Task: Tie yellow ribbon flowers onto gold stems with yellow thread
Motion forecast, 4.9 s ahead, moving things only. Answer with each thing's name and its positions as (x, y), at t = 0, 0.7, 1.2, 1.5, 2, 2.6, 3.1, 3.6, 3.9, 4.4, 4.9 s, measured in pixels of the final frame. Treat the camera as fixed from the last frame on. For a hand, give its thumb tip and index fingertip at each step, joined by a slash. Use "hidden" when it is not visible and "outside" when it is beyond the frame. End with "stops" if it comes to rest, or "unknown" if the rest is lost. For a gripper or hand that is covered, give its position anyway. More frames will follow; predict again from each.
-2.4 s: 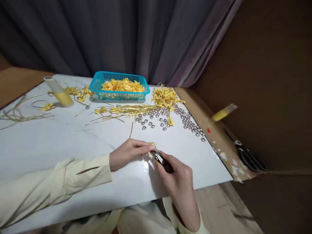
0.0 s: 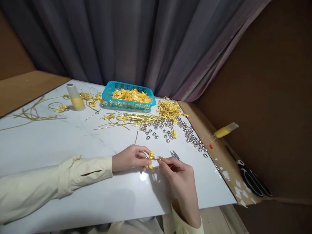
yellow ribbon flower with gold loop: (151, 159) (149, 160) (148, 163) (148, 161) (148, 162) (150, 159) (148, 165) (145, 154) stops
left hand: (153, 165)/(152, 161) (150, 157)/(147, 160) (148, 162)/(150, 167) (145, 160)/(150, 164) (144, 160)/(147, 164) (144, 162)/(151, 160) (149, 166)/(148, 165) (148, 156)/(151, 156) (148, 153)/(150, 156) (148, 150)/(155, 154) (149, 148)/(154, 154)
right hand: (158, 160)/(156, 166) (157, 158)/(154, 161) (160, 162)/(162, 170) (165, 163)/(167, 171) (165, 166)/(170, 172) (164, 159)/(169, 170) (163, 162)/(161, 155) (156, 158)/(155, 158) (160, 156)/(158, 163) (161, 156)/(151, 161) (164, 155)/(153, 157)

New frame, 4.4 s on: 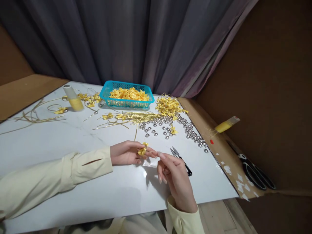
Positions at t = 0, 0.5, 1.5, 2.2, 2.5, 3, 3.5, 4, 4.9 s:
yellow ribbon flower with gold loop: (143, 150) (143, 151) (149, 154) (146, 153) (148, 144) (176, 96) hidden hidden hidden
left hand: (146, 147)/(154, 151) (148, 145)/(153, 151) (144, 136)/(153, 151) (143, 137)/(153, 153) (148, 129)/(156, 141) (187, 86)/(185, 89) unknown
right hand: (159, 152)/(149, 157) (162, 151)/(152, 154) (174, 150)/(166, 154) (174, 150)/(166, 156) (179, 150)/(178, 149) (178, 154)/(179, 152) (178, 160)/(177, 160) (181, 162)/(168, 167) (143, 141)/(136, 142)

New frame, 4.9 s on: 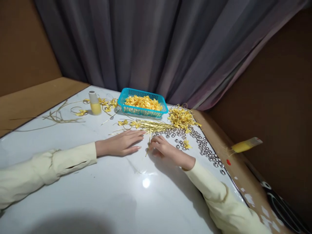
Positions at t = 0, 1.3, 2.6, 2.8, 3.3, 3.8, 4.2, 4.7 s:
left hand: (139, 149)/(147, 142) (148, 159)/(145, 166) (143, 161)/(139, 168) (143, 161)/(138, 167) (143, 161)/(136, 166) stops
right hand: (156, 153)/(149, 154) (147, 150)/(151, 151) (146, 155)/(144, 160) (148, 156)/(144, 161) (149, 155)/(143, 160) (148, 155)/(147, 158) (155, 146)/(154, 151) (146, 159)/(140, 155)

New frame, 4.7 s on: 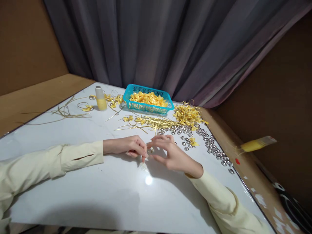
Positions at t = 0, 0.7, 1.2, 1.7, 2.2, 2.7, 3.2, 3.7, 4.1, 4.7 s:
left hand: (148, 156)/(142, 161) (149, 157)/(143, 161) (149, 156)/(143, 161) (149, 155)/(144, 160) (149, 153)/(144, 158) (145, 145)/(142, 151) (128, 98)/(126, 107) (149, 160)/(147, 168) (153, 173)/(155, 167) (154, 163)/(146, 170)
right hand: (153, 155)/(147, 151) (164, 137)/(163, 145) (157, 145)/(156, 150) (151, 151)/(147, 154) (156, 147)/(152, 151) (162, 176)/(147, 162) (114, 130)/(111, 119) (147, 148)/(156, 166) (168, 172)/(170, 183) (260, 170)/(264, 182)

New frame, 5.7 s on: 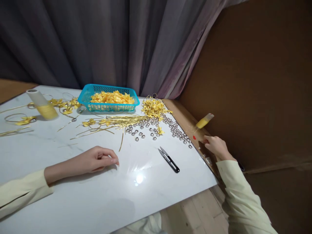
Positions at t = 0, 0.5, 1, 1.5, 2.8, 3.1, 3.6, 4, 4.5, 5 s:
spool of yellow thread: (204, 121) (204, 121) (205, 116) (206, 111) (114, 150) (114, 150) (114, 146) (110, 142) (117, 143) (118, 144)
left hand: (118, 159)/(115, 168) (119, 159)/(114, 168) (119, 160)/(114, 169) (119, 160)/(114, 168) (108, 157)/(120, 151) (108, 156)/(120, 151) (111, 148)/(120, 145) (106, 140)/(114, 142) (120, 156)/(119, 144) (118, 156)/(123, 133)
right hand: (202, 142)/(205, 144) (213, 128)/(211, 129) unknown

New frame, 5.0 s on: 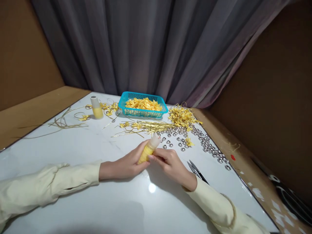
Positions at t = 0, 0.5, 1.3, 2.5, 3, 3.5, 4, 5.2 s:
spool of yellow thread: (149, 150) (146, 148) (148, 152) (152, 159) (152, 160) (151, 160) (154, 166) (154, 173)
left hand: (151, 161)/(156, 140) (148, 158)/(149, 144) (149, 162)/(152, 147) (148, 166)/(153, 151) (149, 167)/(153, 151) (149, 167)/(154, 151) (148, 172)/(157, 154) (148, 179)/(159, 162)
right hand: (150, 155)/(158, 165) (164, 157)/(161, 164) (164, 154)/(160, 149) (158, 147)/(159, 152) (156, 152)/(161, 154) (152, 159)/(156, 159) (161, 149)/(160, 147) (155, 157)/(156, 163)

